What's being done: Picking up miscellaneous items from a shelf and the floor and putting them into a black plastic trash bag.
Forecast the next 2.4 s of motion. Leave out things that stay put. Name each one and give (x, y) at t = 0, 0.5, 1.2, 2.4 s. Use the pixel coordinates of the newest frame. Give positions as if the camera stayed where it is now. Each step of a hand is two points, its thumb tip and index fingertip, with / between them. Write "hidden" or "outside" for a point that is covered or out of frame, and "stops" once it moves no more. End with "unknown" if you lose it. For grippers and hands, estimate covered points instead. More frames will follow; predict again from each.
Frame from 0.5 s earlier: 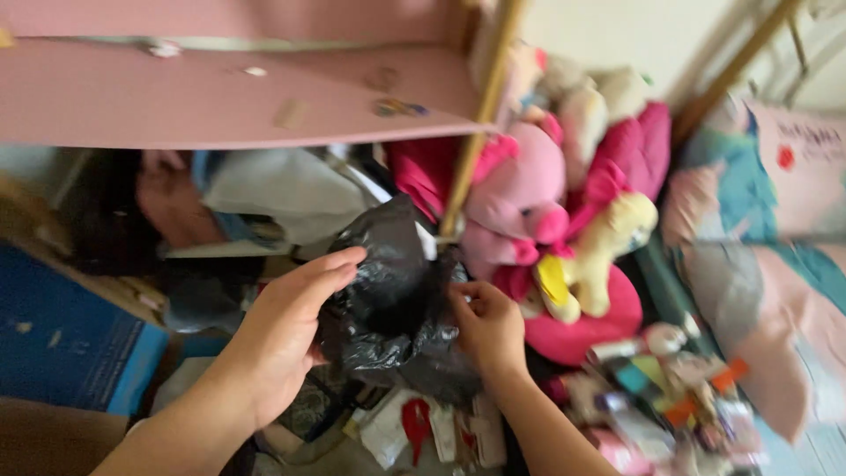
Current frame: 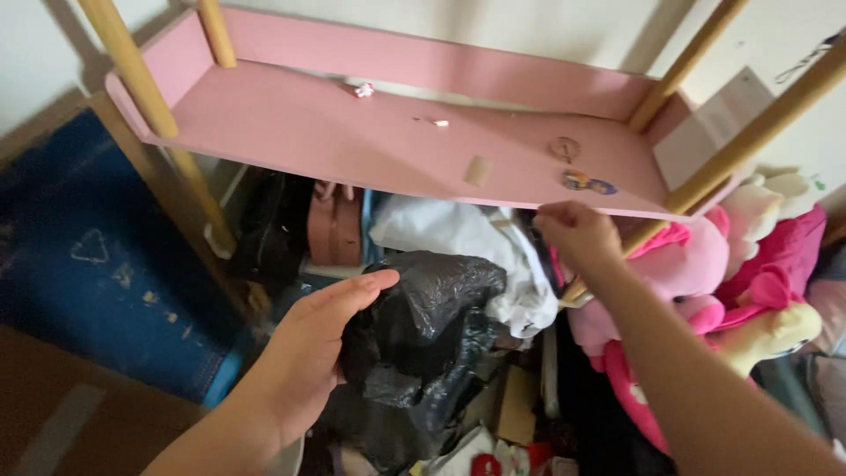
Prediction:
black plastic trash bag: (416, 346) (341, 284) (355, 290) (547, 286)
small pinkish ring-shaped band: (564, 148) (564, 148) (551, 167) outside
left hand: (368, 285)/(399, 280) (334, 235)/(358, 238) (335, 247)/(359, 248) (624, 328)/(630, 341)
right hand: (535, 223)/(540, 217) (567, 178)/(582, 177) (556, 180)/(556, 172) outside

